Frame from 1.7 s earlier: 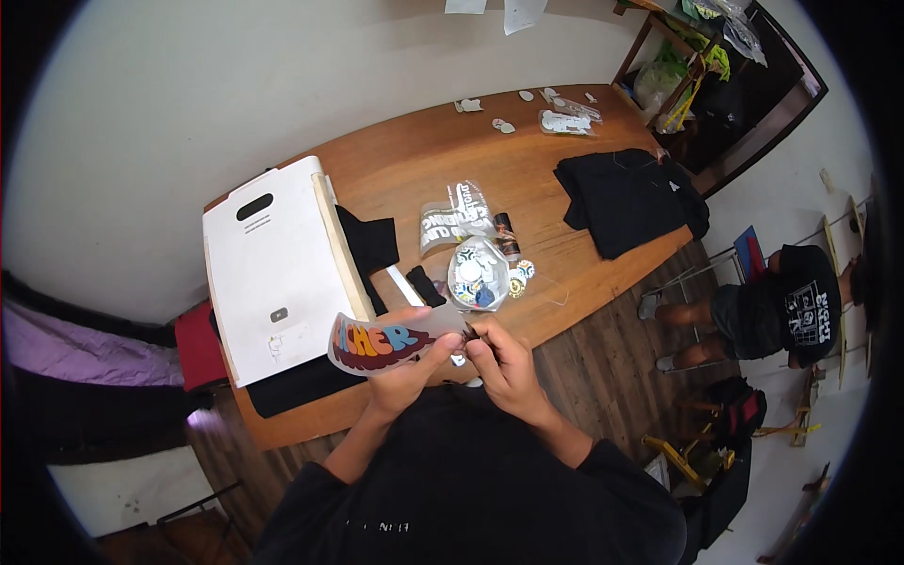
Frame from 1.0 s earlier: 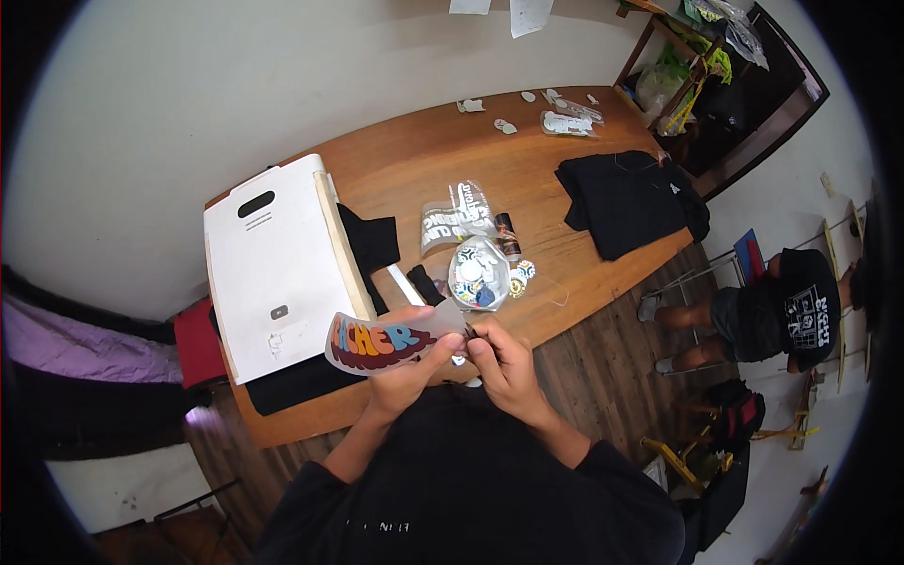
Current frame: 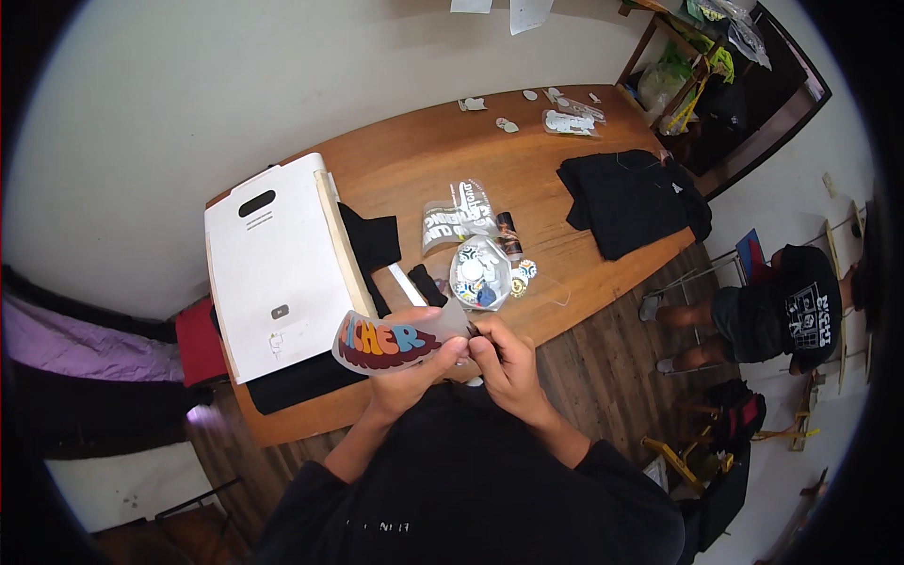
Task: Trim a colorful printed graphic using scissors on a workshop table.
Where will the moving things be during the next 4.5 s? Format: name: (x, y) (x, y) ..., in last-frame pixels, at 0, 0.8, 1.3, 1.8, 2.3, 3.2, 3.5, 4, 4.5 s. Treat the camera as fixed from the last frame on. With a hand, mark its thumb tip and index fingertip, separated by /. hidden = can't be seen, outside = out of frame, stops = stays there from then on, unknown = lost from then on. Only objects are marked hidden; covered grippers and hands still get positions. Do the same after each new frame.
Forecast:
colorful lettered transfer sheet: (397, 340) (401, 344) (404, 344) (416, 345) (402, 337) (395, 343) stops
left hand: (448, 344)/(420, 307) (454, 351)/(426, 308) (455, 349)/(427, 306) (462, 356)/(441, 314) (446, 342)/(420, 302) (443, 341)/(413, 307) stops
right hand: (462, 340)/(461, 336) (468, 334)/(464, 330) (468, 331)/(464, 328) (477, 325)/(474, 320) (464, 343)/(462, 335) unknown

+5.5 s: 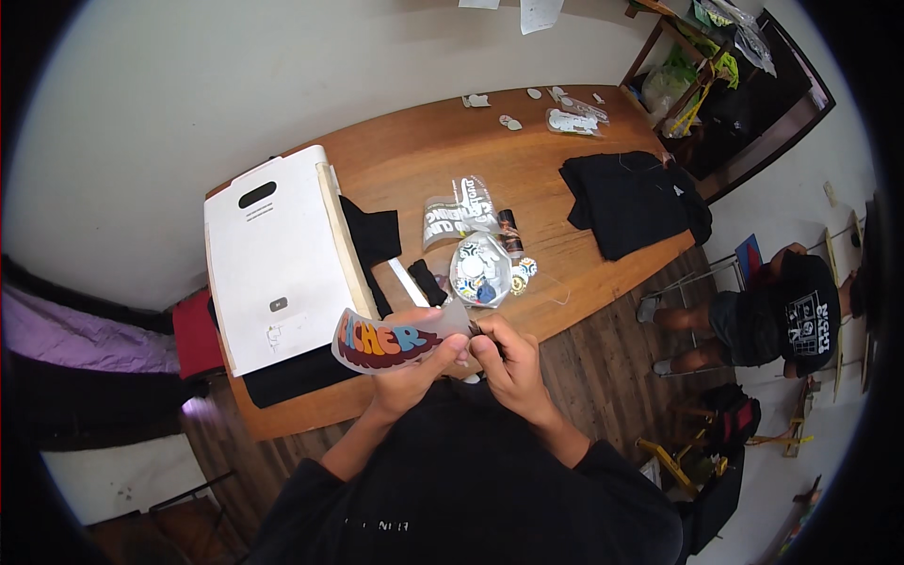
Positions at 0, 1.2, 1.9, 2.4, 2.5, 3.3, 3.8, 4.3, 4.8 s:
colorful lettered transfer sheet: (397, 340) (409, 338) (414, 341) (405, 331) (403, 330) (386, 321) (389, 321) (399, 331) (398, 335)
small black thread snips: (475, 329) (476, 320) (480, 313) (498, 307) (507, 291) (500, 292) (472, 320) (467, 329) (467, 332)
left hand: (449, 343)/(423, 304) (454, 340)/(431, 302) (461, 347)/(443, 309) (447, 335)/(423, 298) (441, 331)/(417, 296) (426, 322)/(401, 290) (431, 318)/(406, 287) (438, 330)/(409, 299) unknown
right hand: (466, 338)/(465, 334) (469, 328)/(465, 324) (473, 321)/(468, 315) (491, 309)/(482, 304) (509, 273)/(492, 267) (510, 269)/(474, 279) (468, 327)/(466, 301) (455, 341)/(460, 316) (456, 345)/(461, 322)

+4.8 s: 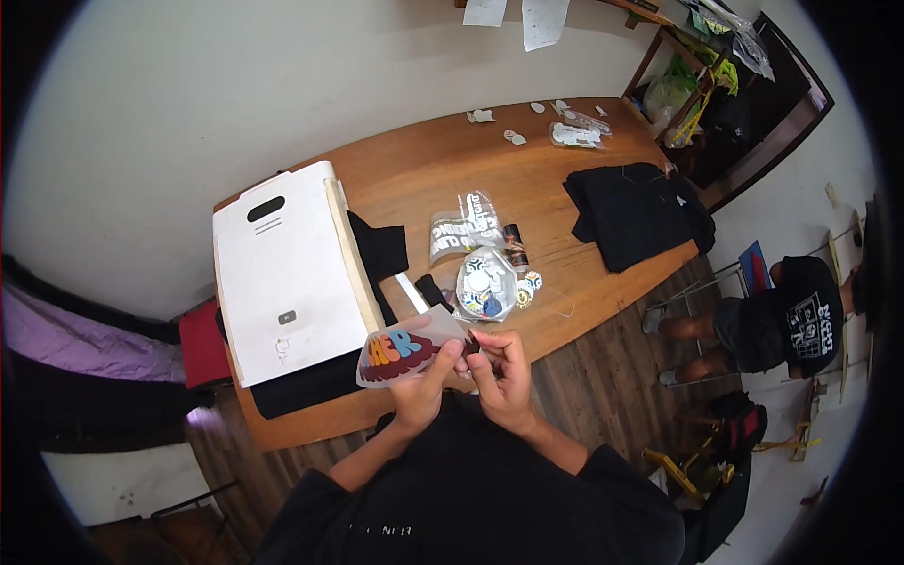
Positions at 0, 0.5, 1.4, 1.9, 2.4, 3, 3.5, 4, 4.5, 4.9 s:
small black thread snips: (473, 345) (475, 348) (473, 348) (473, 346) (473, 344) (476, 339) (478, 336) (479, 333) (481, 329) (483, 321)
right hand: (463, 357)/(468, 335) (465, 361)/(470, 338) (465, 359)/(468, 340) (465, 358)/(469, 341) (465, 357)/(469, 340) (469, 351)/(472, 334) (472, 347)/(474, 331) (473, 346)/(477, 331) (474, 343)/(478, 328) (478, 332)/(481, 318)

